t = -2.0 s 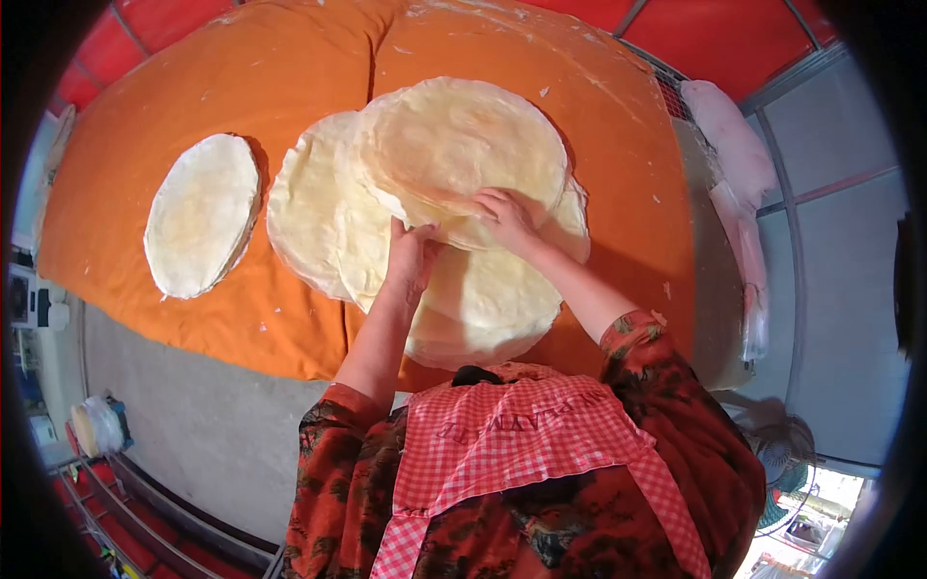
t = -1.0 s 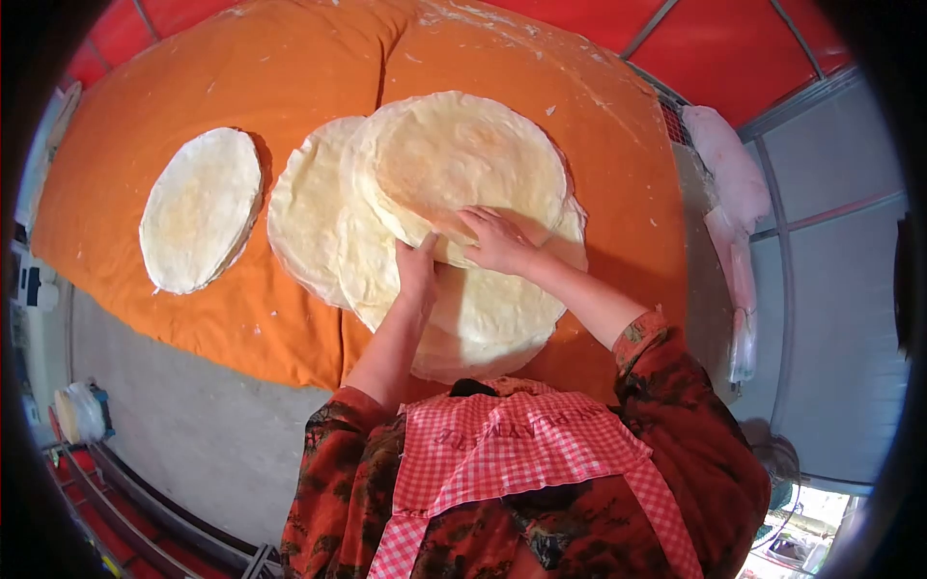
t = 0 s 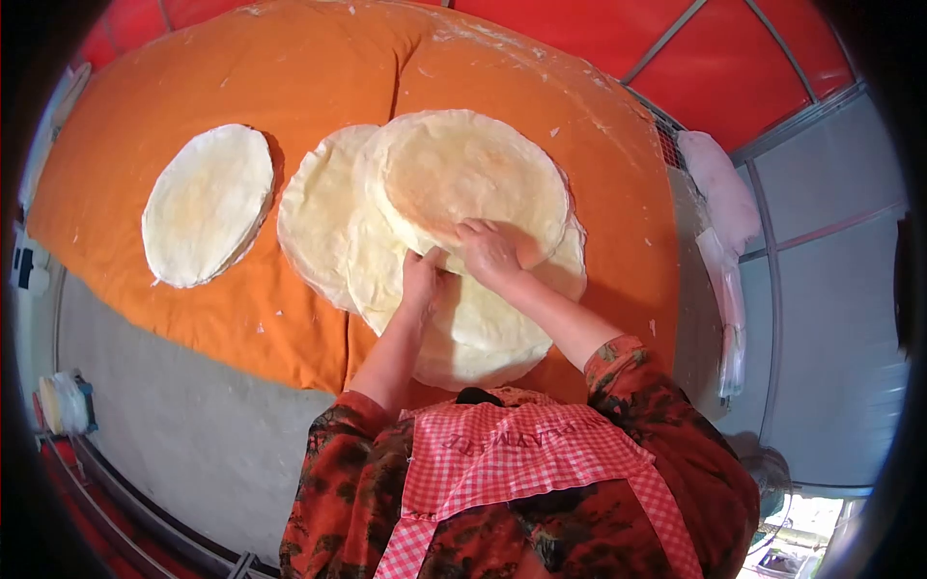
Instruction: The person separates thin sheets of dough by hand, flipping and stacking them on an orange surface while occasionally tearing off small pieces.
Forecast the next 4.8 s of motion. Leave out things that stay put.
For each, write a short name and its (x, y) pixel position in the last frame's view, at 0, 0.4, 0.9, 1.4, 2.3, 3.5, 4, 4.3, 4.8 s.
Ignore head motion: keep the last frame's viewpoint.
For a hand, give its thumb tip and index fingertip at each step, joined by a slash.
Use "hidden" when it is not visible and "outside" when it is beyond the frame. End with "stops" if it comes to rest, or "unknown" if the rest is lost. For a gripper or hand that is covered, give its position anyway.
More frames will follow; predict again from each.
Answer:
left hand: (441, 244)/(439, 231) (437, 237)/(437, 228) (424, 253)/(434, 239) (445, 267)/(439, 236) (449, 250)/(437, 234) (414, 254)/(429, 245) (436, 257)/(437, 248) (434, 259)/(437, 241) (442, 252)/(442, 241)
right hand: (466, 245)/(461, 226) (493, 204)/(481, 202) (475, 252)/(462, 243) (474, 241)/(471, 230) (517, 166)/(505, 159) (477, 258)/(470, 232) (528, 163)/(510, 151) (471, 246)/(458, 234) (472, 253)/(466, 228)

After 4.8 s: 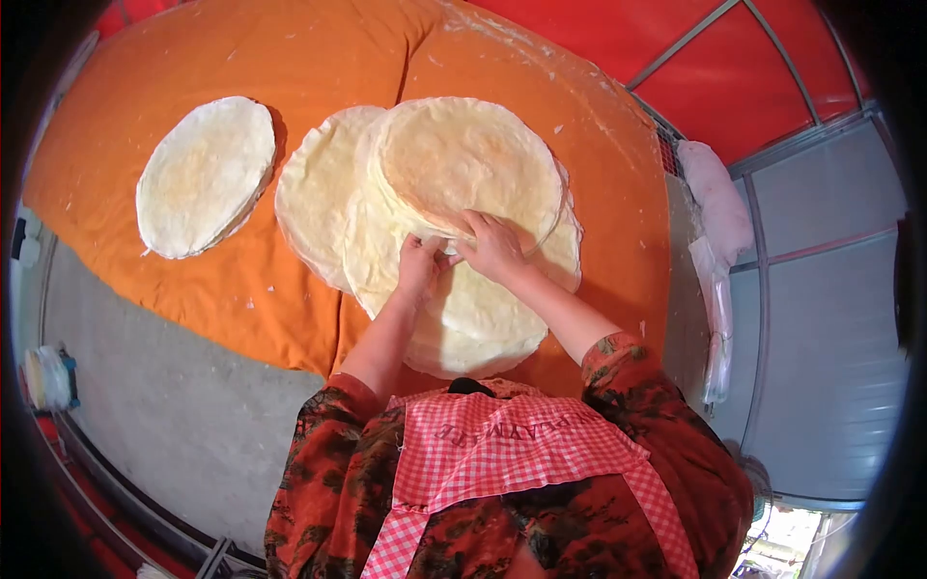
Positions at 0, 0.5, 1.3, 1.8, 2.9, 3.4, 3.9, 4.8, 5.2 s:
bunch of thin round dough sheets: (469, 174) (458, 151) (461, 169) (471, 153) (455, 162) (473, 180) (482, 228) stops
left hand: (442, 236)/(442, 226) (433, 230)/(435, 228) (431, 226)/(448, 218) (393, 229)/(379, 218) (407, 203)/(409, 199) (368, 238)/(415, 232) (426, 279)/(422, 262) (417, 276)/(422, 271) (425, 269)/(426, 269)
right hand: (471, 239)/(467, 214) (541, 124)/(523, 113) (481, 244)/(480, 209) (517, 167)/(493, 147) (455, 225)/(453, 208) (509, 262)/(488, 248) (548, 293)/(568, 271) (538, 266)/(570, 241) (456, 324)/(454, 315)

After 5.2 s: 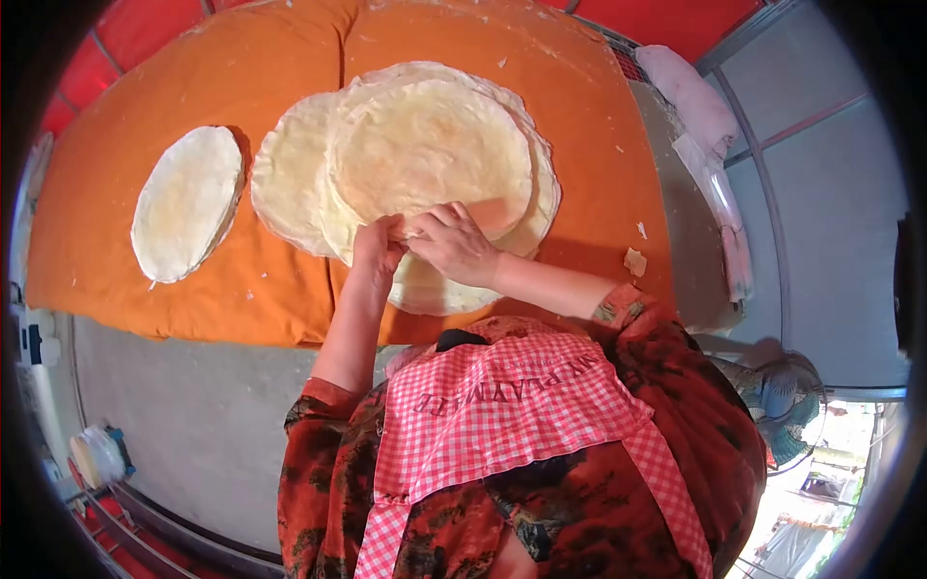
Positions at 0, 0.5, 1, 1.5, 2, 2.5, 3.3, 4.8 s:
bunch of thin round dough sheets: (430, 162) (428, 160) (420, 155) (419, 150) (392, 98) (422, 173) (429, 164) (400, 167)
left hand: (395, 215)/(397, 215) (395, 215)/(396, 215) (392, 201)/(399, 199) (392, 204)/(397, 200) (316, 216)/(336, 194) (363, 220)/(365, 221) (353, 211)/(368, 212) (363, 209)/(361, 203)
right hand: (426, 250)/(421, 241) (523, 433)/(521, 431) (456, 251)/(450, 197) (473, 206)/(451, 189) outside (508, 147)/(502, 147) (519, 173)/(513, 169) (362, 178)/(358, 175)

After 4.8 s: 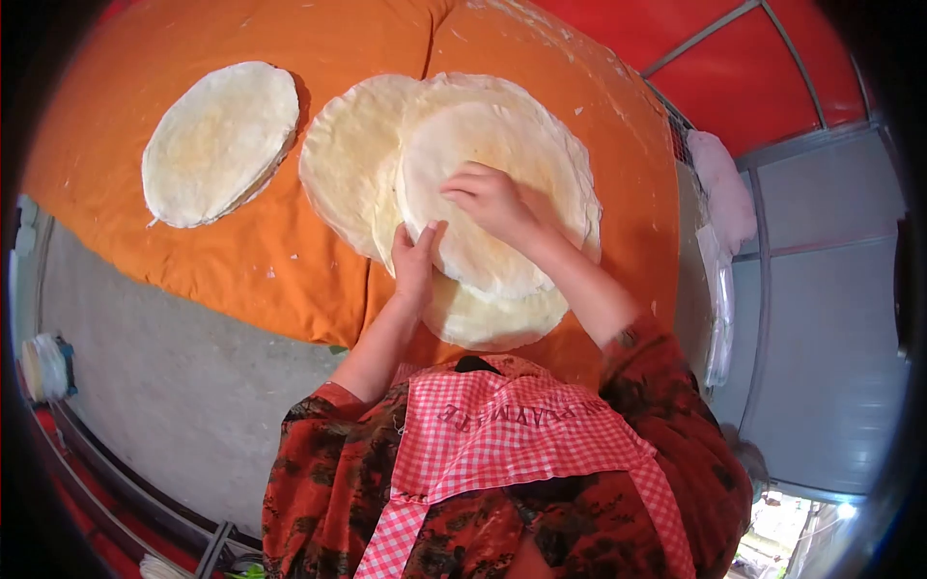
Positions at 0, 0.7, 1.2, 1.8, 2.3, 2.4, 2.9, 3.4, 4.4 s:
left hand: (432, 225)/(427, 216) (428, 228)/(421, 221) (429, 227)/(423, 220) (427, 227)/(422, 220) (366, 222)/(416, 225) (373, 205)/(421, 212) (423, 235)/(433, 229) (428, 248)/(434, 229) (422, 235)/(429, 226)
right hand: (453, 198)/(449, 192) (385, 156)/(385, 157) (387, 116)/(384, 118) (401, 156)/(376, 145) (416, 252)/(417, 230) (414, 260)/(412, 233) (465, 270)/(473, 231) (471, 262)/(469, 233) (450, 259)/(452, 235)

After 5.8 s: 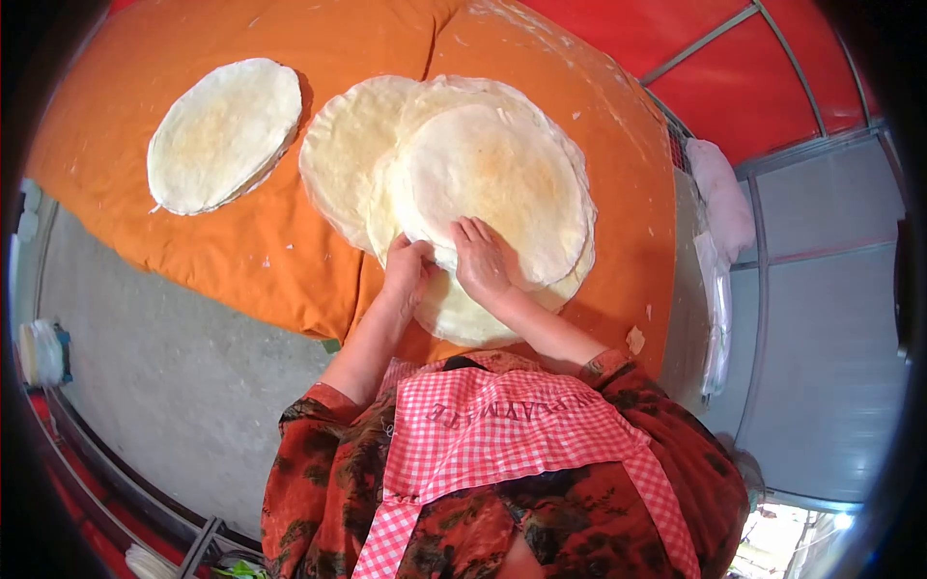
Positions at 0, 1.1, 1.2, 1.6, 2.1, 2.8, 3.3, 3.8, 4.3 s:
bunch of thin round dough sheets: (492, 195) (488, 195) (487, 195) (486, 194) (493, 197) (495, 215) (495, 208) (499, 208) (448, 213)
left hand: (429, 238)/(431, 227) (410, 234)/(424, 231) (415, 233)/(428, 230) (425, 234)/(431, 228) (419, 223)/(433, 224) (445, 267)/(433, 248) (440, 226)/(431, 227) (437, 224)/(441, 219) (350, 210)/(361, 195)
right hand: (466, 247)/(457, 223) (455, 239)/(447, 222) (443, 243)/(445, 220) (448, 244)/(446, 216) (449, 252)/(445, 225) (574, 273)/(554, 259) (571, 263)/(560, 254) (568, 266)/(566, 258) (607, 222)/(602, 180)

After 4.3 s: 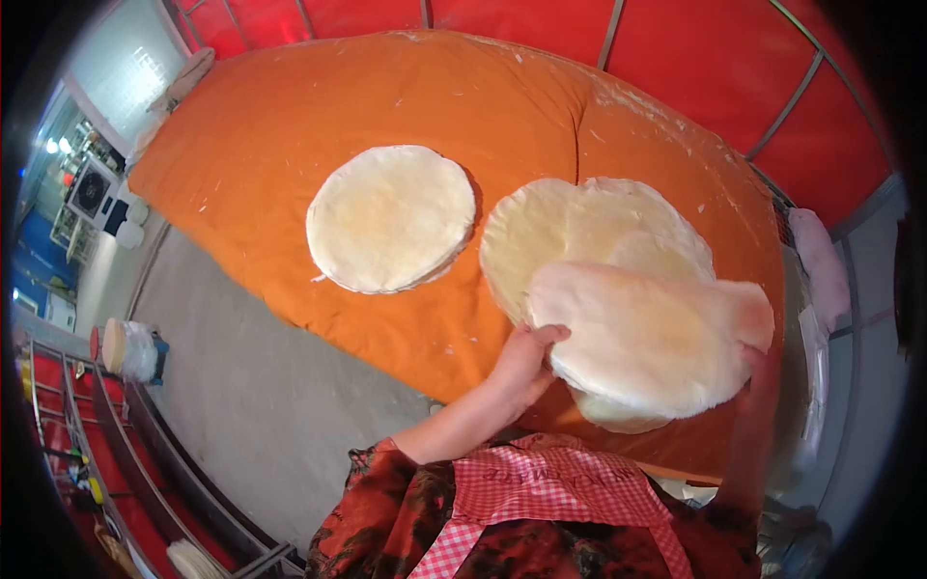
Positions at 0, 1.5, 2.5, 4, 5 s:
bunch of thin round dough sheets: (645, 337) (391, 219) stops
left hand: (564, 327)/(565, 311) (326, 243)/(327, 233) (292, 228)/(275, 222) (344, 245)/(332, 220) (351, 243)/(334, 216)
right hand: (749, 346)/(746, 310) (435, 233)/(443, 220) (455, 200)/(486, 181) (300, 236)/(302, 235) (324, 132)/(326, 130)

